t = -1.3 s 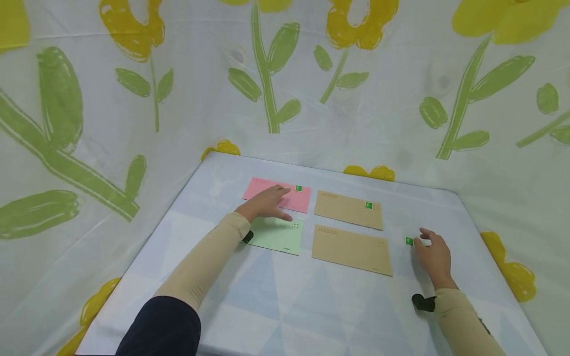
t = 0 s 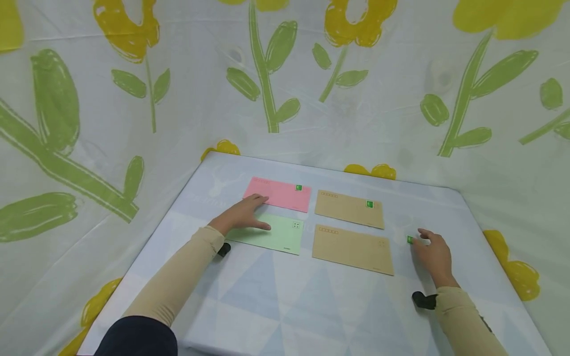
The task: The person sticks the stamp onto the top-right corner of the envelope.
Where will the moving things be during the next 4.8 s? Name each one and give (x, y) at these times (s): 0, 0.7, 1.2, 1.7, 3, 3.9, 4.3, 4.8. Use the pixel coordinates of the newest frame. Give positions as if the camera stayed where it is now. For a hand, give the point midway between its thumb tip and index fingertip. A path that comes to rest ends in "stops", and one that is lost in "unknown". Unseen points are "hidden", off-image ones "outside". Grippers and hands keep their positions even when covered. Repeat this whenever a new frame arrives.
small green postage stamp: (411, 239) (411, 239) (409, 238) (410, 238) (409, 238) (403, 231) (395, 229) (385, 225)
left hand: (268, 214) (254, 216) (241, 222) (236, 223) unknown
right hand: (418, 237) (415, 237) (413, 239) (412, 241) (411, 239) (404, 232) (395, 229) (386, 224)

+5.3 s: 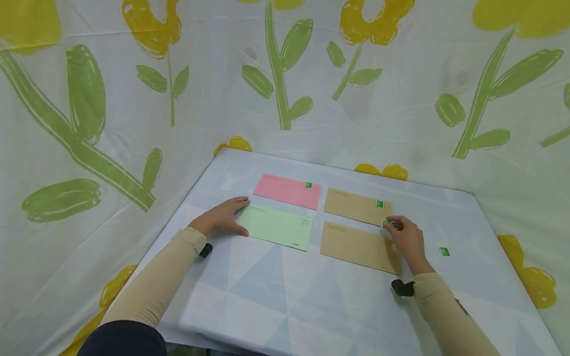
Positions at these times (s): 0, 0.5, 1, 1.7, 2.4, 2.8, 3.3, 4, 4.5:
small green postage stamp: (387, 223) (376, 221) (366, 218) (352, 217) (342, 216) (334, 216) (324, 214) (311, 217) (305, 216)
right hand: (386, 222) (377, 220) (367, 218) (353, 217) (341, 215) (333, 215) (323, 214) (310, 217) (302, 217)

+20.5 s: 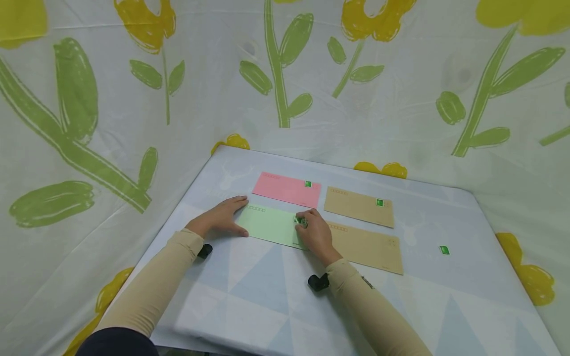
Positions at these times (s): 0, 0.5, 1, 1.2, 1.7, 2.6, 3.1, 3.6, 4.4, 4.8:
left hand: (246, 218) (247, 215) (250, 213) (253, 212) (263, 211) (282, 213) (289, 214) (298, 215) unknown
right hand: (295, 223) (295, 222) (299, 218) (301, 217) (310, 214) (328, 212) (342, 214) (355, 216) (380, 221) (393, 223)

